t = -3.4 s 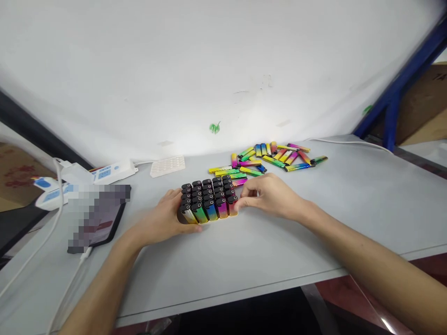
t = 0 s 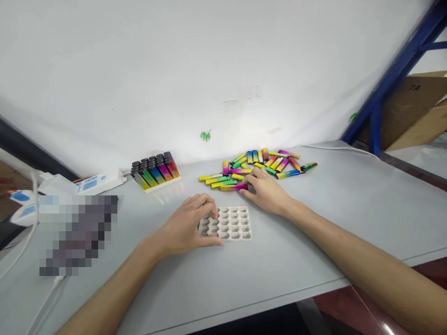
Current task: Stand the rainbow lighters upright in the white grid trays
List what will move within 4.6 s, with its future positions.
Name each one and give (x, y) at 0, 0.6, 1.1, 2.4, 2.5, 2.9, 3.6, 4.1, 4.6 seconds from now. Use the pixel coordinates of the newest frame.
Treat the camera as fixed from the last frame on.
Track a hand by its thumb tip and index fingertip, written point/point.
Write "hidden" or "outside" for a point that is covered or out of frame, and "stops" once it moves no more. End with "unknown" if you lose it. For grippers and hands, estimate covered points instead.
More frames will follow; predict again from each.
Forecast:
white grid tray: (225, 223) (230, 226) (230, 225) (252, 224) (252, 224) (252, 224) (246, 220) (240, 218) (243, 221)
magenta and gold lighter: (235, 187) (252, 186) (255, 186) (228, 203) (228, 203) (227, 208) (215, 207) stops
green and gold lighter: (239, 180) (239, 180) (239, 180) (239, 180) (239, 180) (239, 180) (243, 179) (258, 181) (256, 179)
left hand: (223, 243)/(216, 222) (218, 248)/(218, 208) (212, 246)/(214, 209) (242, 253)/(228, 219) (242, 251)/(228, 218) (243, 252)/(228, 222) (237, 249)/(220, 221) (233, 245)/(217, 219) (233, 248)/(219, 221)
right hand: (241, 188)/(243, 186) (249, 168)/(254, 192) (251, 172)/(258, 193) (230, 200)/(233, 196) (230, 202)/(233, 197) (228, 212)/(231, 207) (243, 182)/(244, 185) (251, 169)/(260, 172) (252, 166)/(253, 185)

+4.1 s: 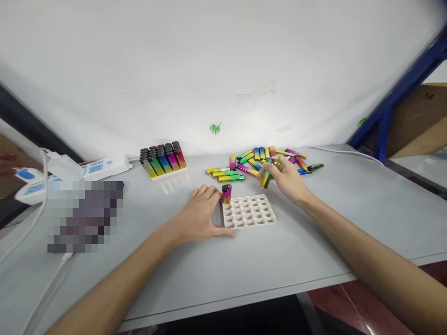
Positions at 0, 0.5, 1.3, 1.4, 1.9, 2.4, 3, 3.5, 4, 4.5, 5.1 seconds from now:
white grid tray: (248, 211) (250, 214) (250, 214) (250, 214) (250, 214) (252, 219) (254, 220) (253, 221) (248, 215) stops
green and gold lighter: (266, 177) (265, 174) (269, 174) (269, 174) (268, 174) (249, 189) (242, 197) (242, 199) (236, 196) stops
blue and gold lighter: hidden hidden hidden hidden hidden (257, 165) (257, 165) (257, 165) (258, 167) (273, 168) (270, 174)
left hand: (240, 236)/(223, 211) (240, 239)/(226, 212) (240, 240)/(224, 212) (240, 240)/(223, 212) (239, 241)/(223, 212) (240, 245)/(226, 214) (242, 246)/(228, 215) (243, 245)/(226, 217) (236, 238)/(222, 212) stops
right hand: (262, 163)/(269, 168) (263, 161)/(261, 180) (266, 164)/(275, 183) (265, 162)/(274, 183) (266, 162)/(271, 182) (246, 186)/(248, 185) (236, 203)/(240, 193) (240, 197)/(244, 200) (262, 173)/(266, 172) (270, 155)/(275, 162) (267, 157)/(268, 181)

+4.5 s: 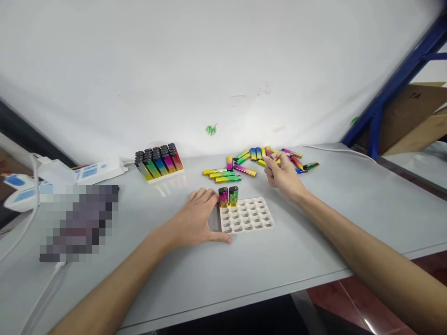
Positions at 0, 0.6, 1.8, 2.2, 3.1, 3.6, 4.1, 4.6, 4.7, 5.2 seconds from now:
blue and gold lighter: (269, 167) (266, 174) (262, 176) (250, 185) (243, 195) stops
silver and gold lighter: (214, 171) (214, 171) (214, 171) (214, 171) (214, 171) (216, 171) (219, 155) (271, 163) (271, 166) (272, 171)
right hand: (267, 155)/(271, 162) (263, 157)/(265, 181) (260, 163)/(259, 183) (247, 178)/(248, 177) (248, 182)/(247, 192) (229, 168)/(225, 167) (223, 158)/(226, 160) (269, 161)/(268, 171) (266, 164)/(264, 174) (270, 159)/(270, 181)

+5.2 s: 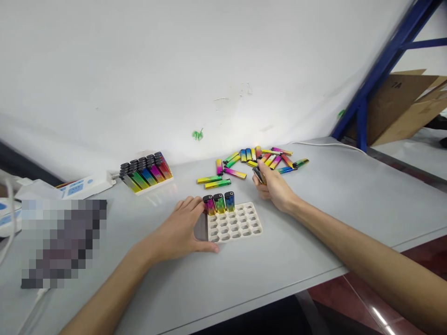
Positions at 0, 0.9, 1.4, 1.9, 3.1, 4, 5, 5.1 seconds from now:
silver and gold lighter: (258, 174) (261, 177) (258, 179) (241, 195) (240, 199) stops
red and gold lighter: hidden hidden hidden hidden hidden (266, 169) (249, 179) (247, 181)
right hand: (256, 162)/(259, 184) (259, 166)/(265, 186) (255, 168)/(253, 184) (239, 192)/(245, 191) (264, 173)/(267, 169) (257, 170)/(258, 166) (243, 187)/(243, 164) (241, 188)/(240, 173)

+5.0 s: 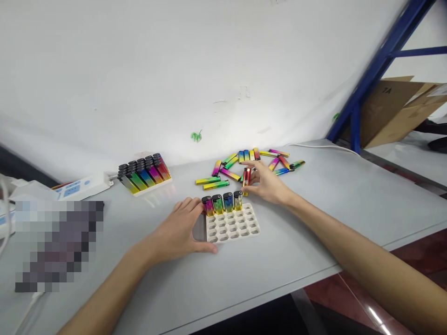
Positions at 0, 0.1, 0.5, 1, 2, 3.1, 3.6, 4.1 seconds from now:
red and gold lighter: (247, 181) (244, 182) (248, 174) (249, 180) (259, 181) (240, 191) (242, 196) (242, 196)
left hand: (217, 248)/(203, 225) (218, 249)/(204, 224) (220, 251)/(206, 223) (220, 251)/(207, 223) (219, 251)/(205, 224) (217, 244)/(201, 219) (216, 243)/(201, 218) (217, 237)/(203, 215)
right hand: (242, 188)/(241, 166) (239, 189)/(238, 174) (245, 177)/(243, 181) (246, 169)/(245, 185) (254, 169)/(264, 188) (240, 188)/(244, 184) (270, 168)/(268, 173) (278, 172)/(279, 165)

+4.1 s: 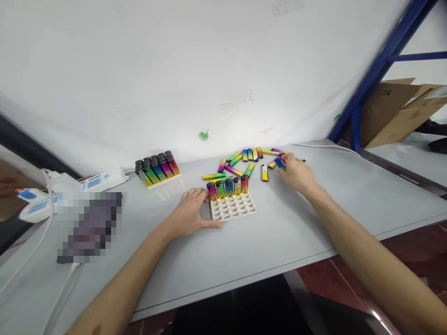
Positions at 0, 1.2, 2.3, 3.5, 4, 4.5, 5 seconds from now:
blue and gold lighter: (281, 164) (261, 173) (261, 178) stops
left hand: (223, 225)/(209, 207) (219, 230)/(206, 210) (218, 231)/(204, 212) (222, 234)/(207, 215) stops
right hand: (280, 169)/(281, 163) (252, 172)/(257, 179) (265, 173)/(270, 173) unknown

